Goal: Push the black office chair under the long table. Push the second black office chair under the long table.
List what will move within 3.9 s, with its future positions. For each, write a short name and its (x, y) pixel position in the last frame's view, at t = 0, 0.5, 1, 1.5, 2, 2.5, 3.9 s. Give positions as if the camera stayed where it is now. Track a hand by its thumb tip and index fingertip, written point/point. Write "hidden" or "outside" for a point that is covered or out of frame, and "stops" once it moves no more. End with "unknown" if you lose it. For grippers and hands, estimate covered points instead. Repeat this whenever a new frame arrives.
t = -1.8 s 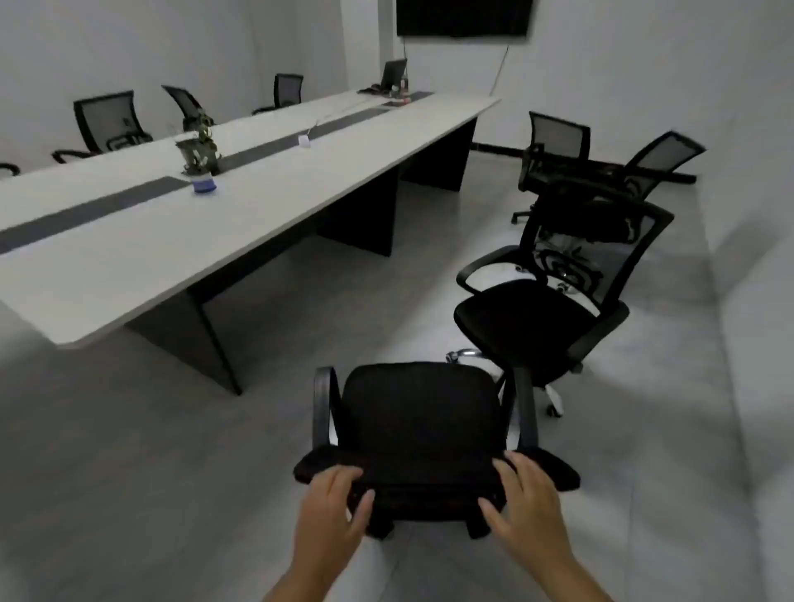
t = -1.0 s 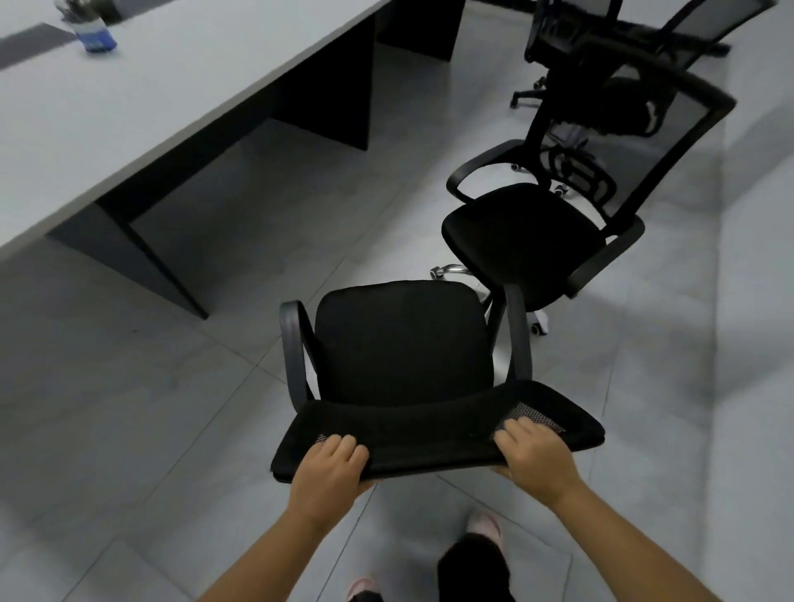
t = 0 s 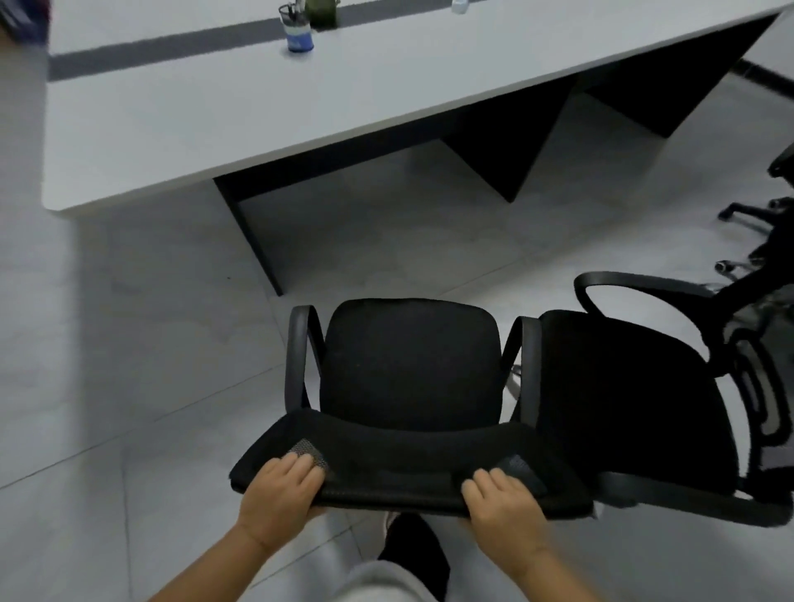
black office chair with black base: (412, 403) (365, 303) (353, 240) (359, 195) (369, 177) (346, 151) hidden
left hand: (338, 478)/(318, 478) (328, 414)/(309, 386) (344, 326)/(325, 298) (346, 247)/(328, 228) (348, 191)/(332, 187) (310, 190)/(306, 168) (434, 362)/(448, 367)
right hand: (460, 529)/(477, 512) (437, 386)/(438, 358) (414, 286)/(430, 267) (414, 222)/(424, 206) (415, 187)/(422, 167) (373, 148)/(384, 144) (392, 456)/(426, 437)

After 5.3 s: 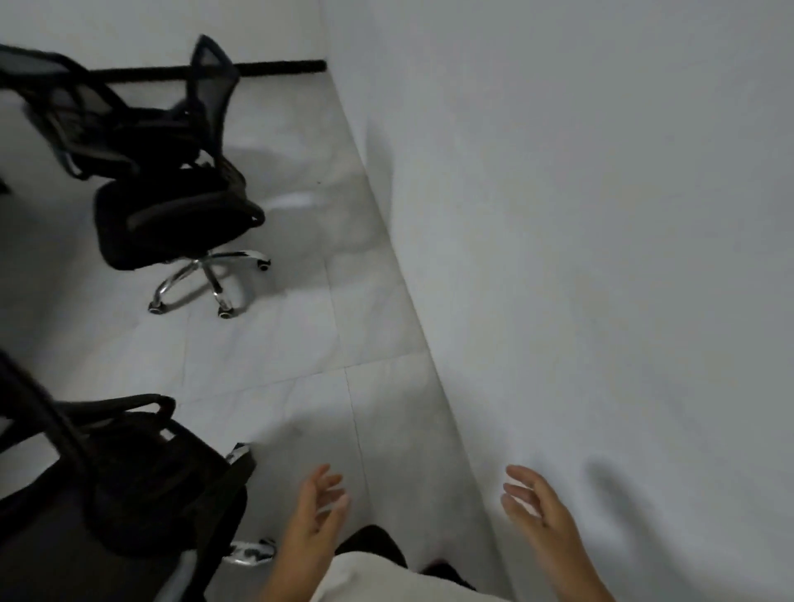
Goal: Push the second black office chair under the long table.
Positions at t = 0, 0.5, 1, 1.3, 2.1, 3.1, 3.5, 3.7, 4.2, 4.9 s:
black office chair with chrome base and white tag: (112, 496) (112, 496) (112, 496) (112, 496) (63, 502) outside outside outside outside outside
left hand: (341, 500)/(333, 466) (225, 324)/(207, 309) (155, 311)/(134, 316) (163, 342)/(145, 362) outside/(32, 416) outside outside outside outside outside
right hand: (503, 508)/(502, 478) (351, 274)/(346, 260) (208, 214)/(198, 208) (159, 252)/(141, 250) (17, 347)/outside outside outside outside outside outside

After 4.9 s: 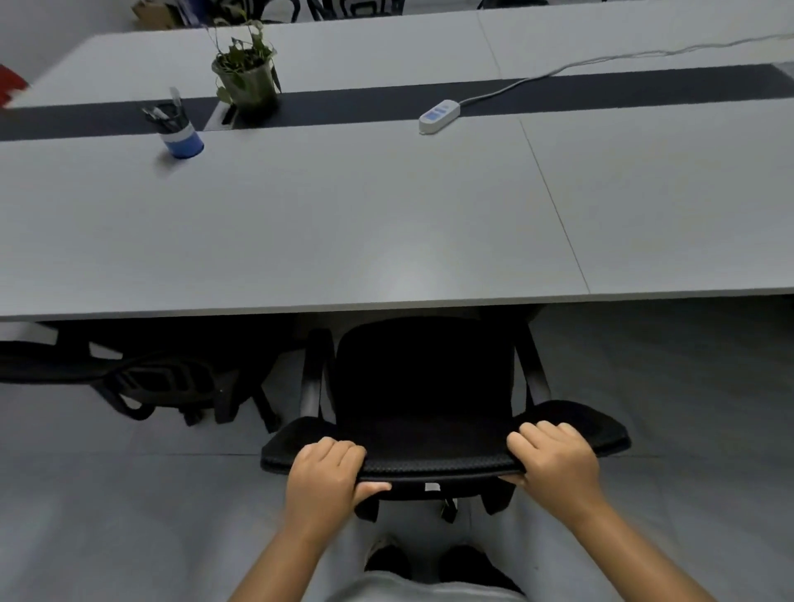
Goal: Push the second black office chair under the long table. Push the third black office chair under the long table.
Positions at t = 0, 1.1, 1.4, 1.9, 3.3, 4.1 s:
black office chair with chrome base and white tag: (432, 422) (437, 362) (437, 363) (432, 356) stops
left hand: (393, 464)/(355, 464) (414, 302)/(380, 328) (412, 302)/(376, 329) (409, 372)/(418, 352) unknown
right hand: (481, 452)/(522, 452) (493, 343)/(514, 322) (476, 311)/(512, 319) (517, 385)/(527, 362) unknown

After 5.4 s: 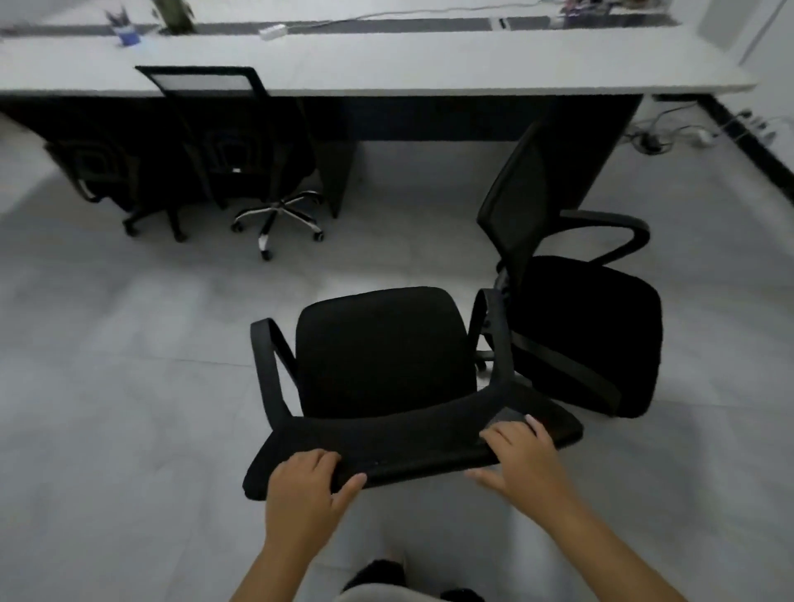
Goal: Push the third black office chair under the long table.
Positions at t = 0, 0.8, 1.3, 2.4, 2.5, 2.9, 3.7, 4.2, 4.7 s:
black office chair with chrome base: (395, 387) (376, 356) (349, 310) (337, 227) (339, 227) (352, 212) (389, 157) (377, 133) (378, 117)
left hand: (369, 461)/(346, 476) (303, 372)/(284, 379) (266, 281)/(251, 297) (266, 195)/(255, 185) (263, 182)/(253, 183) (269, 169)/(263, 165) (337, 139)/(328, 123) (344, 92)/(334, 99) (351, 69)/(340, 85)
right hand: (468, 495)/(490, 451) (390, 405)/(414, 387) (344, 322)/(368, 301) (316, 207)/(338, 193) (314, 211)/(331, 194) (312, 174)/(331, 183) (384, 138)/(399, 125) (384, 117)/(399, 103) (381, 74)/(400, 91)

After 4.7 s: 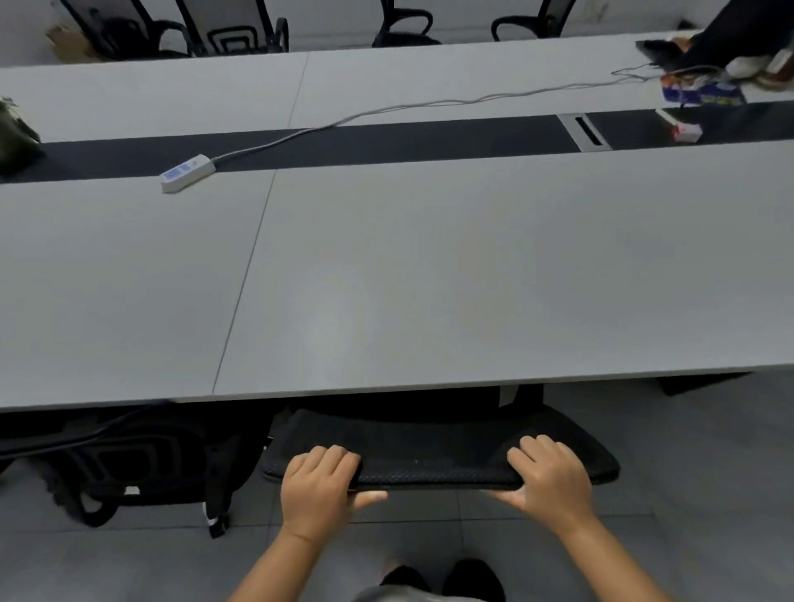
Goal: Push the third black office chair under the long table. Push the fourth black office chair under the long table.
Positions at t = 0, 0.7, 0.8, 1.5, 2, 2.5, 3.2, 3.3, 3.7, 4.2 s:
black office chair with chrome base: (434, 441) (433, 441) (430, 450) (561, 453) stops
left hand: (390, 473)/(353, 464) (395, 441)/(380, 468) (414, 453)/(412, 459) outside outside outside unknown
right hand: (475, 468)/(520, 474) (484, 496)/(524, 473) (488, 491)/(519, 477) outside unknown

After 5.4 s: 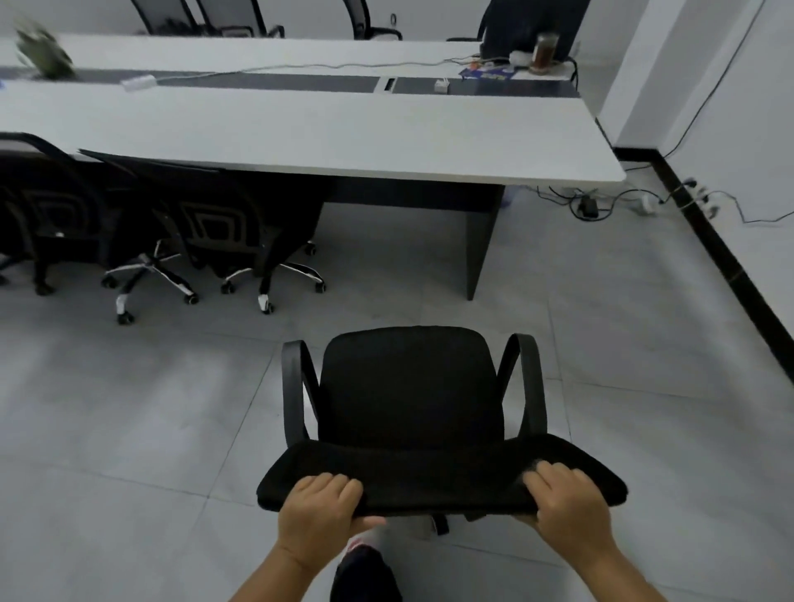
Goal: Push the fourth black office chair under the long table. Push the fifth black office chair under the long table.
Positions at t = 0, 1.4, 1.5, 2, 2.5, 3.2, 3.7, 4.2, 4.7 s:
black office chair with black base: (419, 422) (385, 255) (386, 252) (409, 250) (406, 244) (404, 237) (385, 309) (385, 309) hidden
left hand: (390, 496)/(354, 510) (333, 186)/(314, 206) (336, 179)/(320, 200) (365, 173)/(350, 183) (373, 153)/(356, 175) (393, 147)/(380, 176) (425, 178)/(427, 174) (559, 231)/(562, 232) (667, 212)/(674, 208)
right hand: (491, 489)/(530, 494) (398, 243)/(410, 226) (397, 234)/(411, 219) (422, 189)/(437, 187) (425, 184)/(440, 185) (422, 198)/(439, 182) (451, 192)/(458, 184) (611, 274)/(623, 273) (735, 253)/(746, 258)

